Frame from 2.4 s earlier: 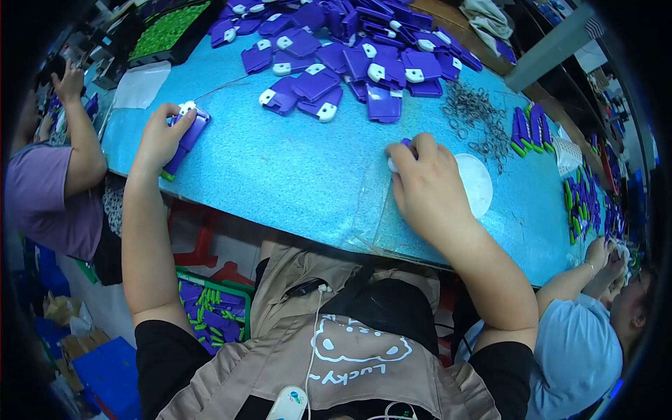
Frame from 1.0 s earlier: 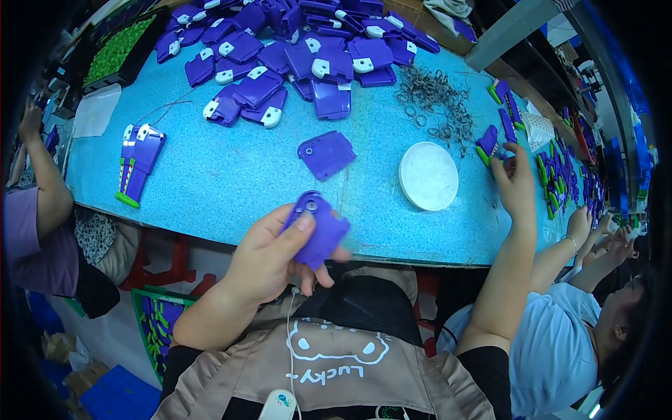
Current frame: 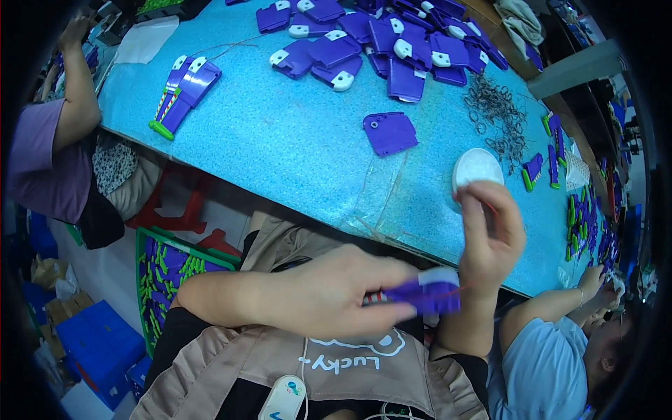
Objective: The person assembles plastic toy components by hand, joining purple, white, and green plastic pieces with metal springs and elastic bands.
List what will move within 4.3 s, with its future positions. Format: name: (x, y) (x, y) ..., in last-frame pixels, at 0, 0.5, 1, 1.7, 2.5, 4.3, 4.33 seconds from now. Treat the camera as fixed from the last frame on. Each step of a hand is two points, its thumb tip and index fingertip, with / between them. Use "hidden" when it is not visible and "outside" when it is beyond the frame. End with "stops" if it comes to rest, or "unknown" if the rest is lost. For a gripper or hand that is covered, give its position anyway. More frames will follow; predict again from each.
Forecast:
purple wing housing half with white corner: (430, 292) (419, 249) (421, 250) (435, 288) (418, 225) (374, 204) (375, 202)
striped purple and green wing tip with wires: (378, 298) (379, 270) (382, 275) (369, 299) (372, 252) (353, 261) (354, 260)
left hand: (404, 318)/(408, 308) (404, 285)/(411, 258) (406, 285)/(413, 259) (402, 321)/(419, 312) (402, 266)/(411, 245) (376, 230)/(376, 209) (376, 231)/(376, 210)
right hand: (460, 202)/(464, 188) (445, 242)/(469, 242) (445, 239)/(478, 244) (476, 178)/(476, 170) (485, 220)/(513, 161) (530, 186)/(528, 179) (527, 187)/(526, 181)

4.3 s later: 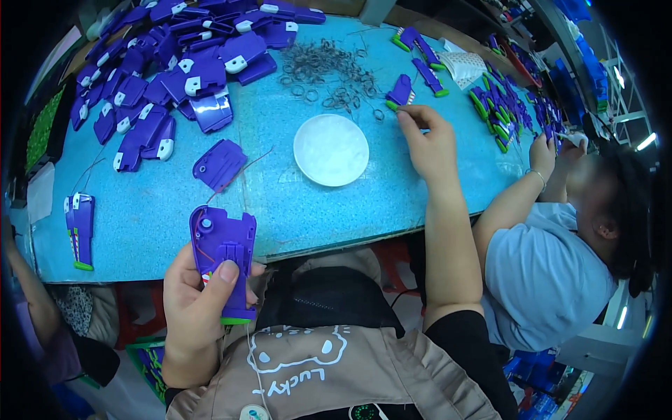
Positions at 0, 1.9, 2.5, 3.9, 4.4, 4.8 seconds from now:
purple wing housing half with white corner: (223, 241) (286, 248) (284, 249) (239, 226) (223, 274) (197, 254)
purple wing housing cover with white corner: (219, 165) (219, 165) (219, 165) (273, 221) (227, 283) (194, 257)
striped purple and green wing tip with wires: (234, 297) (269, 287) (266, 289) hidden (242, 311) (246, 289)
small metal spring: (399, 112) (280, 232) (281, 232) hidden hidden hidden
left hand: (232, 266)/(234, 244) (286, 283)/(293, 268) (284, 285)/(292, 264) (259, 272)/(250, 237) (217, 290)/(229, 273) (186, 271)/(195, 240)
right hand: (401, 115)/(399, 110) (293, 229)/(279, 218) (294, 223)/(287, 216) (257, 235)/(263, 200) (244, 297)/(253, 272) (332, 190)/(352, 142)

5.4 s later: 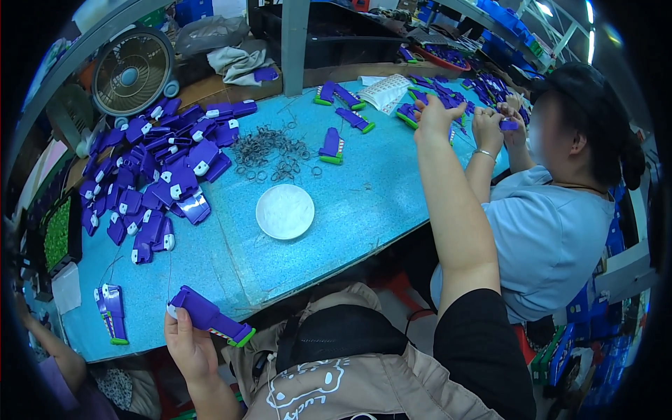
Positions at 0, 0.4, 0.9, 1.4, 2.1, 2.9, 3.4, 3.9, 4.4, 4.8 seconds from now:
purple wing housing half with white corner: (194, 304) (204, 301) (209, 295) (202, 299) (199, 287) (183, 294) (124, 290) stops
purple wing housing cover with white corner: (193, 308) (203, 305) (208, 298) (202, 302) (200, 288) (184, 294) (124, 290) stops
striped purple and green wing tip with wires: (230, 329) (237, 327) (239, 321) (239, 330) (230, 320) (213, 332) (123, 324) (127, 320) stops
purple wing housing half with white corner: (194, 206) (194, 206) (194, 206) (194, 206) (194, 206) (194, 206) (198, 229) (218, 290) (212, 304) (224, 298)
purple wing housing cover with white corner: (194, 204) (194, 204) (194, 204) (194, 204) (194, 204) (194, 204) (198, 227) (222, 291) (230, 255) (232, 238)
striped purple and green wing tip with wires: (332, 146) (332, 146) (332, 146) (332, 146) (332, 146) (332, 146) (332, 146) (332, 146) (332, 146) (341, 164)
left hand: (178, 309)/(183, 295) (186, 306)/(193, 294) (190, 300)/(197, 290) (186, 305)/(190, 284) (178, 296)/(191, 279) (171, 296)/(192, 280) (117, 281)/(103, 276) (236, 326)/(172, 273) (200, 305)/(191, 273) (211, 297)/(218, 274)
right hand: (430, 98)/(462, 106) (474, 107)/(499, 113) (452, 95)/(468, 86) (320, 82)/(314, 75) (252, 334)/(236, 301) (243, 360)/(191, 253) (225, 278)/(208, 237) (241, 290)/(223, 270) (263, 217)/(267, 200) (346, 188)/(352, 168)

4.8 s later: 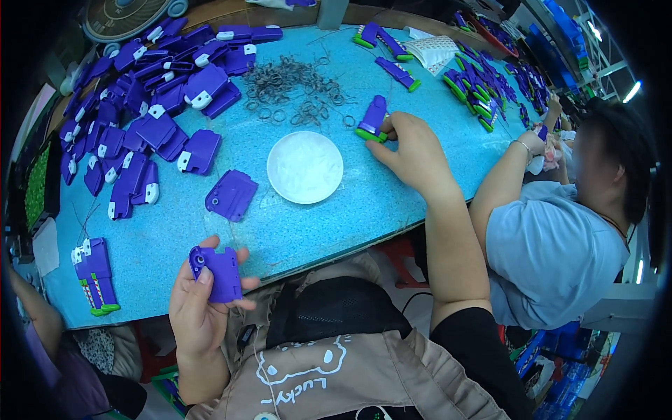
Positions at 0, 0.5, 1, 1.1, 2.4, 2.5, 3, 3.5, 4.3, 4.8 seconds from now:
purple wing housing half with white corner: (217, 273) (225, 284) (261, 299) (272, 340) (273, 294) (273, 306) (249, 265) (215, 265) (219, 267) (258, 270)
striped purple and green wing tip with wires: (373, 119) (412, 104) (263, 359) (268, 390) (269, 327) (265, 335) (257, 304) (226, 312) (228, 314) (258, 303)
small metal spring: (349, 121) (349, 121) (349, 121) (349, 121) (349, 121) (349, 121) (349, 121) (352, 121) (364, 155) (289, 265)
left hand: (202, 271)/(211, 239) (206, 281)/(230, 276) (256, 319)/(281, 301) (278, 363)/(309, 346) (285, 329)/(288, 307) (281, 338)/(293, 322) (263, 296)/(258, 271) (227, 290)/(230, 268) (233, 288)/(236, 268) (271, 297)/(276, 280)
right hand: (376, 148)/(386, 126) (399, 132)/(404, 112) (275, 301)/(249, 265) (271, 321)/(237, 298) (285, 265)/(276, 256) (286, 223)/(279, 214) (253, 278)/(242, 260) (367, 136)/(366, 111) (373, 151)/(386, 153) (296, 255)/(304, 244)

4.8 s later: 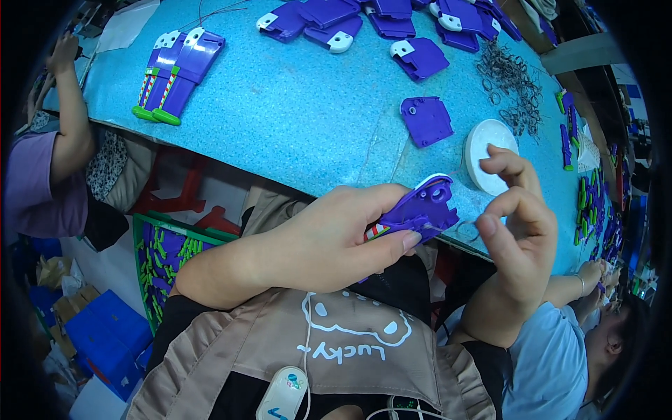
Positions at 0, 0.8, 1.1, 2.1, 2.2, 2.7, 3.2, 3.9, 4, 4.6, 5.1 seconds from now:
purple wing housing half with white corner: (423, 209) (427, 227) (405, 183) (423, 178) (421, 193) (416, 222) (403, 204) (270, 63) (214, 52) (200, 60) (200, 60)
purple wing housing cover with white corner: (426, 121) (426, 121) (422, 114) (430, 206) (429, 203) (415, 233) (403, 207) (271, 63) (215, 52) (200, 60) (200, 60)
striped purple and green wing tip with wires: (378, 235) (373, 247) (349, 224) (377, 242) (380, 244) (380, 262) (403, 270) (256, 125) (194, 105) (173, 108) (173, 108)
small metal spring: (468, 231) (442, 218) (414, 161) hidden hidden hidden hidden hidden hidden hidden hidden
purple wing housing half with white corner: (420, 60) (420, 60) (420, 60) (420, 60) (420, 60) (420, 60) (420, 60) (426, 62) (386, 100) (383, 189) (359, 194)
purple wing housing cover with white corner: (420, 58) (420, 58) (420, 58) (420, 58) (420, 58) (420, 58) (420, 58) (426, 60) (385, 98) (384, 187) (416, 145)
striped purple and green wing tip with wires: (566, 147) (566, 147) (566, 147) (566, 147) (566, 147) (566, 147) (566, 147) (566, 147) (566, 147) (566, 147) (548, 160)
left hand: (415, 243)/(417, 228) (409, 265)/(407, 250) (387, 223)/(392, 206) (387, 238)/(422, 183) (392, 242)/(423, 192) (394, 240)/(399, 202) (371, 196)/(403, 172) (279, 57)/(257, 58) (226, 40)/(205, 36) (383, 241)/(383, 136) (360, 198)/(368, 119)
right hand: (476, 227)/(486, 223) (472, 210)/(466, 149) (405, 194)/(423, 136) (450, 225)/(484, 196) (439, 212)/(472, 189) (393, 260)/(422, 227) (385, 280)/(436, 170) (395, 112)/(433, 58) (385, 131)/(415, 91) (412, 209)/(406, 178) (554, 126)/(561, 123)

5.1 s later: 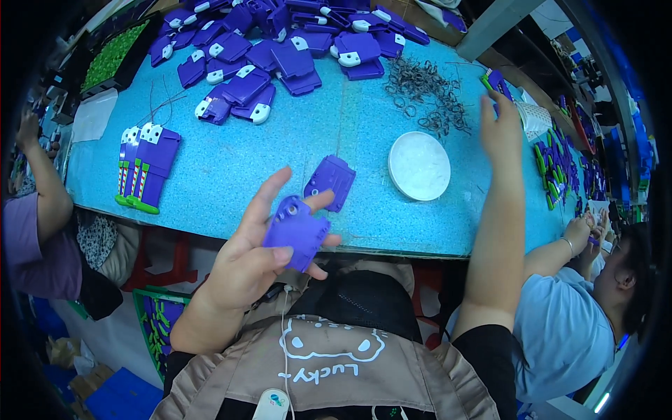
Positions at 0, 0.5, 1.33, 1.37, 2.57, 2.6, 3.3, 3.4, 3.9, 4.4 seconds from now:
purple wing housing half with white corner: (296, 234) (327, 189) (349, 351) (347, 352) (345, 260) (344, 261) (346, 264) (348, 265) (339, 289) (324, 236)
striped purple and green wing tip with wires: (476, 142) (447, 170) (270, 369) (269, 369) (313, 290) (312, 291) (314, 295) (315, 296) (289, 314) (307, 273)
left hand: (291, 237)/(291, 172) (327, 209)/(350, 204) (333, 357)/(372, 355) (330, 359)/(369, 358) (356, 295)/(358, 266) (355, 295)/(358, 267) (356, 301)/(356, 277) (356, 302)/(356, 280) (346, 321)/(361, 302) (340, 271)/(335, 251)
right hand: (480, 108)/(488, 103) (451, 188)/(470, 171) (335, 298)/(332, 278) (335, 297)/(334, 278) (386, 242)/(404, 243) (388, 241)/(406, 243) (385, 244)/(407, 246) (383, 244)/(404, 246) (388, 237)/(379, 216) (345, 246)/(344, 229)

